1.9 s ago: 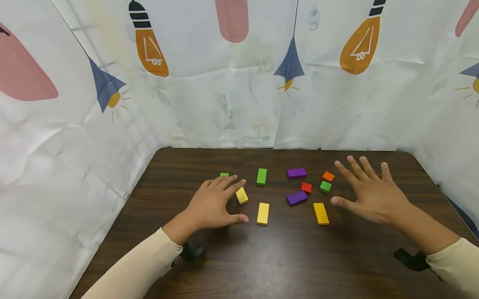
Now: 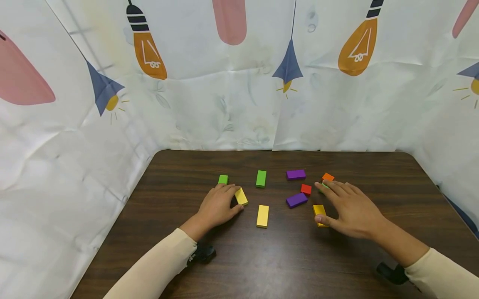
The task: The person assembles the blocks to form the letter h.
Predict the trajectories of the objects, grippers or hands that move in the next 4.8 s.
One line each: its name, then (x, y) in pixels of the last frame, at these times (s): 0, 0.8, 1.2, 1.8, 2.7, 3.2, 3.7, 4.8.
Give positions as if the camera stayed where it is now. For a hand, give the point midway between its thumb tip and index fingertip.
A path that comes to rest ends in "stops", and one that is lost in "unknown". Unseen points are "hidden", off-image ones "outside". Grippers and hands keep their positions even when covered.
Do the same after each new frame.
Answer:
pale yellow rectangular block: (241, 196) (241, 195) (243, 197) (248, 207) (256, 239) (258, 248) stops
left hand: (234, 199) (232, 200) (234, 202) (241, 213) (248, 245) (250, 255) stops
right hand: (311, 202) (309, 204) (308, 204) (305, 203) (301, 202) (297, 203) (287, 206) (264, 215)

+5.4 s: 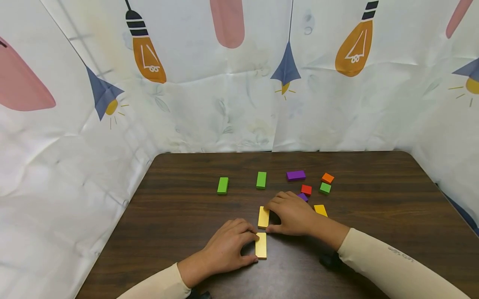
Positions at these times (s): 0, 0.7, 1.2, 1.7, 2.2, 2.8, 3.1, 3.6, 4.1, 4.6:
pale yellow rectangular block: (260, 246) (261, 245) (261, 245) (261, 245) (261, 243) (260, 237) stops
left hand: (251, 253) (252, 253) (252, 253) (252, 253) (252, 249) (252, 244) stops
right hand: (259, 222) (255, 224) (256, 226) (256, 226) (256, 224) (256, 219) (256, 218) (256, 212) (260, 190) (258, 182)

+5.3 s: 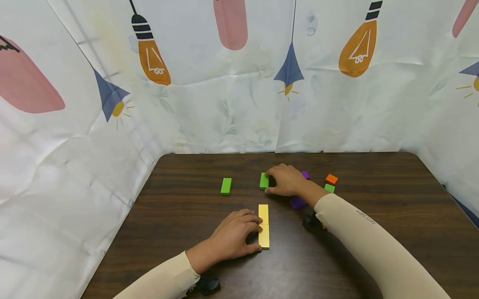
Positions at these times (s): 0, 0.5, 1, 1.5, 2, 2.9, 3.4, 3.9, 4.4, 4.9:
green rectangular block: (264, 181) (264, 181) (265, 184) (264, 191) (263, 194) (263, 196) stops
right hand: (259, 184) (259, 184) (259, 187) (258, 194) (258, 197) (257, 199) (257, 199) (257, 198) (249, 189) (241, 183)

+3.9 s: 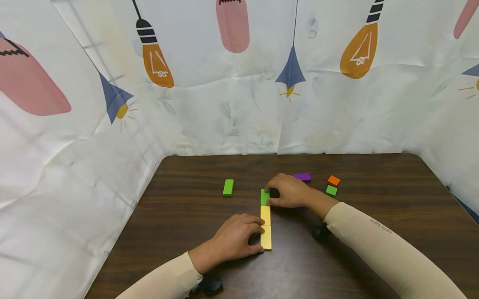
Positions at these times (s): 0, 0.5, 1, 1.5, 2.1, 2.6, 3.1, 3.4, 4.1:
green rectangular block: (228, 188) (228, 188) (228, 188) (228, 188) (228, 188) (228, 188) (228, 187) (228, 187) (246, 177)
right hand: (259, 199) (251, 190) (243, 184) (235, 181) (226, 183) (221, 188) (220, 190) (220, 189) (239, 179)

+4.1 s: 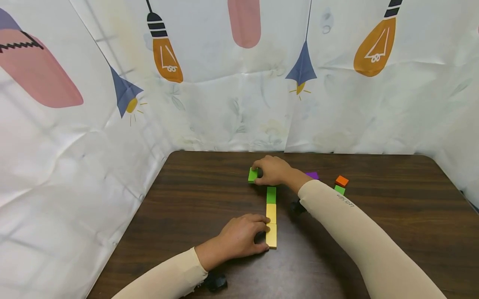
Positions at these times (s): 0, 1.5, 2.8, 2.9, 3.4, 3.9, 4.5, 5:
green rectangular block: (253, 174) (272, 178) stops
right hand: (246, 177) (267, 180) (267, 181) (269, 182) (279, 187) (296, 193) (312, 200) (319, 208)

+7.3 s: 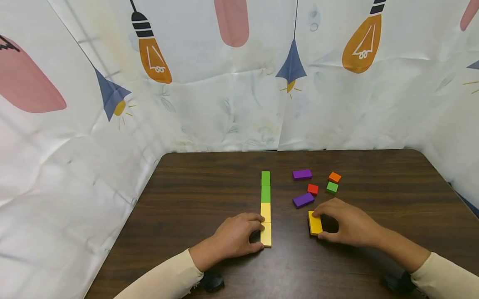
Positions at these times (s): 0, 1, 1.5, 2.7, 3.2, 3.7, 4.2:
golden yellow rectangular block: (315, 223) (306, 234) stops
right hand: (310, 230) (301, 241) (300, 243) (305, 218) (305, 207) (301, 204) (298, 204)

